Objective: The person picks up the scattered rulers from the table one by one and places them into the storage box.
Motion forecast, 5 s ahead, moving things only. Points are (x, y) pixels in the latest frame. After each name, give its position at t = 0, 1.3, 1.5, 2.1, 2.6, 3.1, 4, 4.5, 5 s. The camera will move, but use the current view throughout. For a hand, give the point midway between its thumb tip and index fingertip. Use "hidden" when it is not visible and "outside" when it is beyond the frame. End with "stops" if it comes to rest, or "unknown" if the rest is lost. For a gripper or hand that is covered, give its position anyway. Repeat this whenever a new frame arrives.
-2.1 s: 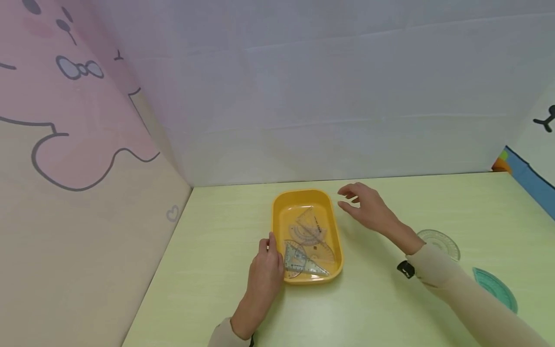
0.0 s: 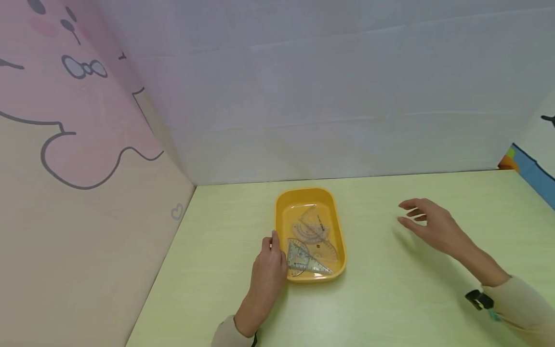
clear gray protractor: (443, 241) (443, 241) (443, 241) (441, 240) (442, 241) (442, 241) (439, 242) (437, 240) (432, 237)
right hand: (398, 214) (427, 227) (432, 230) (438, 237) (441, 237) (443, 238) (442, 233) (438, 229) (434, 226)

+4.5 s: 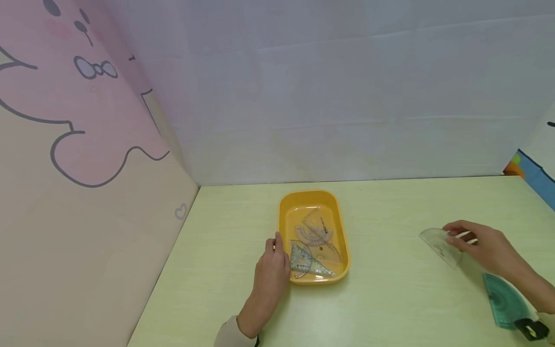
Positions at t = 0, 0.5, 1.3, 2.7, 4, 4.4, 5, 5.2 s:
clear gray protractor: (441, 244) (436, 240) (428, 232) (395, 211) (367, 203) (359, 203) (348, 203) (344, 203)
right hand: (441, 233) (438, 230) (429, 220) (399, 203) (370, 195) (361, 195) (350, 195) (346, 196)

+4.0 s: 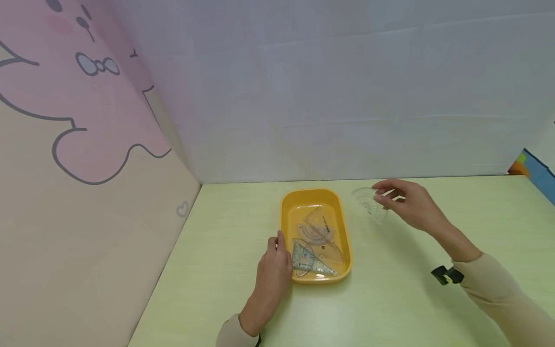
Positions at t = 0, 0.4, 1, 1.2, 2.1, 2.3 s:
clear gray protractor: (370, 202) (362, 202) (351, 202) (347, 202) (330, 206) (328, 207)
right hand: (373, 194) (364, 194) (353, 194) (349, 195) (333, 198) (328, 198)

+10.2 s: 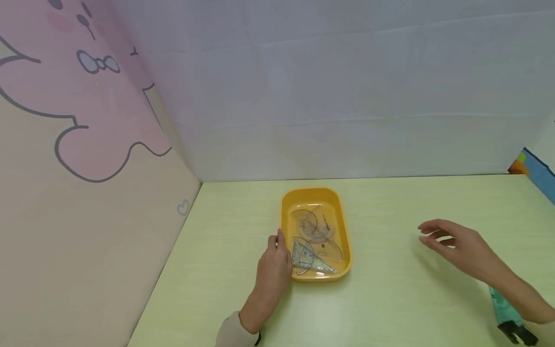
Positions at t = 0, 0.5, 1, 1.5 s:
right hand: (419, 234) (432, 244) (446, 250) (460, 257)

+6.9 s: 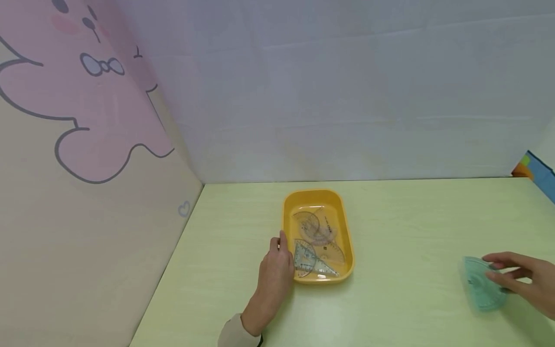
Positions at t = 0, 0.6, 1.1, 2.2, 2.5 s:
green protractor: (484, 283) (472, 274) (459, 266) (444, 255) (438, 253)
right hand: (482, 263) (470, 254) (459, 248) (444, 241) (438, 238)

